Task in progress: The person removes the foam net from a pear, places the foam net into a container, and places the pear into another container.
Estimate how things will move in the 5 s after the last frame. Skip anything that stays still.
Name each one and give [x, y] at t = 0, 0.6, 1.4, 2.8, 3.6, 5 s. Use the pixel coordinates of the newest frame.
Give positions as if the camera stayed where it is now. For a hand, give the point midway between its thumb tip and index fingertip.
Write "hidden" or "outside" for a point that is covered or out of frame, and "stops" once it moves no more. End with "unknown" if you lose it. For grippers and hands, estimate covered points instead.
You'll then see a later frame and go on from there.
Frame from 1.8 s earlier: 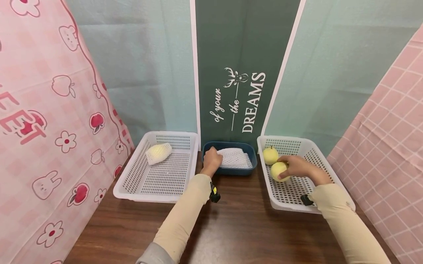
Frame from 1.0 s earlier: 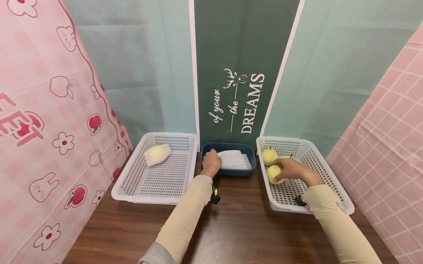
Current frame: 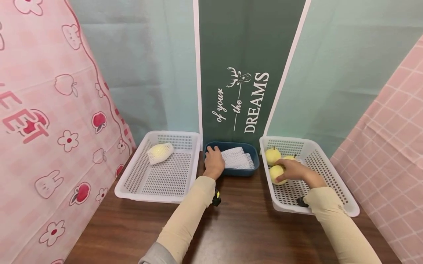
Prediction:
left hand: [222, 153] [235, 157] [241, 165] [239, 159] [236, 156] [219, 152]
right hand: [281, 175] [281, 174] [282, 173] [280, 165] [268, 168] [232, 179]

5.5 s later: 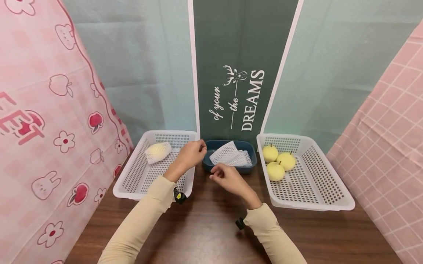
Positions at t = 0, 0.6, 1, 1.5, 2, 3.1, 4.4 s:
left hand: [209, 149] [199, 147] [194, 145] [187, 142] [183, 141] [168, 142] [163, 149]
right hand: [215, 177] [204, 177] [201, 173] [200, 172] [198, 173] [195, 172] [194, 172]

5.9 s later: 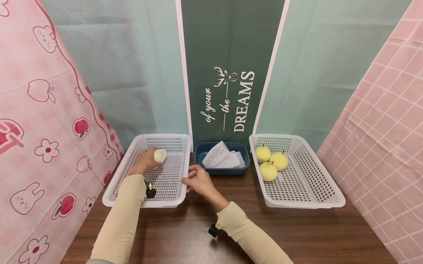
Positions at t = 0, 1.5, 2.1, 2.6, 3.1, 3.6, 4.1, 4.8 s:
yellow pear: [158, 155] [159, 152] [162, 149] [166, 146] [170, 143] [173, 143] [178, 143] [184, 144]
white foam net: [160, 155] [161, 152] [164, 148] [168, 145] [172, 142] [175, 142] [180, 142] [187, 143]
left hand: [161, 158] [162, 153] [166, 150] [170, 145] [174, 142] [179, 142] [183, 143] [190, 144]

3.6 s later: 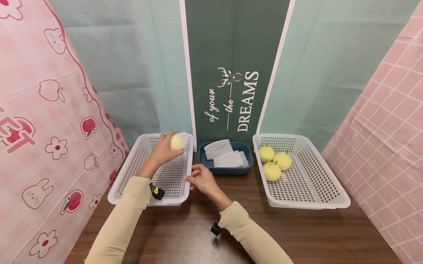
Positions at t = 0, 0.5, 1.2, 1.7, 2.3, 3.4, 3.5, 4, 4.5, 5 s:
yellow pear: [177, 142] [182, 142] [188, 143] [192, 145] [197, 147] [205, 149] [206, 149] [210, 151] [213, 153] [217, 153]
white foam net: [179, 142] [184, 142] [191, 142] [195, 144] [200, 145] [209, 149] [209, 149] [212, 150] [214, 152] [218, 153]
left hand: [182, 142] [187, 142] [193, 143] [198, 144] [204, 146] [214, 148] [214, 148] [217, 150] stops
right hand: [191, 174] [192, 174] [195, 175] [202, 172] [212, 164] [218, 162] [218, 162] [221, 161] [226, 160] [232, 159]

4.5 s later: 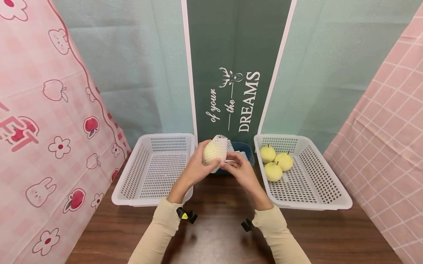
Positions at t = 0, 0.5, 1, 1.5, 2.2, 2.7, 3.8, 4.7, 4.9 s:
white foam net: [215, 152] [219, 153] [220, 154] [221, 154] [222, 154] [223, 155] [221, 156] [223, 160] [223, 160]
left hand: [219, 151] [220, 151] [220, 156] [223, 155] [223, 154] [225, 155] [224, 156] [225, 159] [226, 159]
right hand: [227, 160] [233, 159] [235, 161] [234, 162] [234, 164] [233, 165] [239, 159] [246, 154] [245, 156]

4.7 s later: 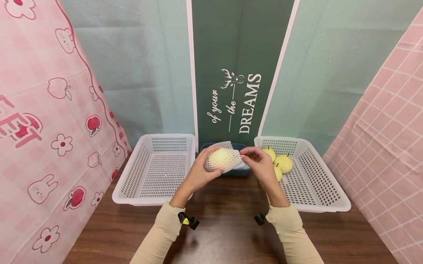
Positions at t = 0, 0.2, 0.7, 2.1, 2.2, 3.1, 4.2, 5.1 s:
yellow pear: [221, 158] [221, 159] [222, 158] [224, 159] [225, 159] [228, 159] [233, 158] [233, 158]

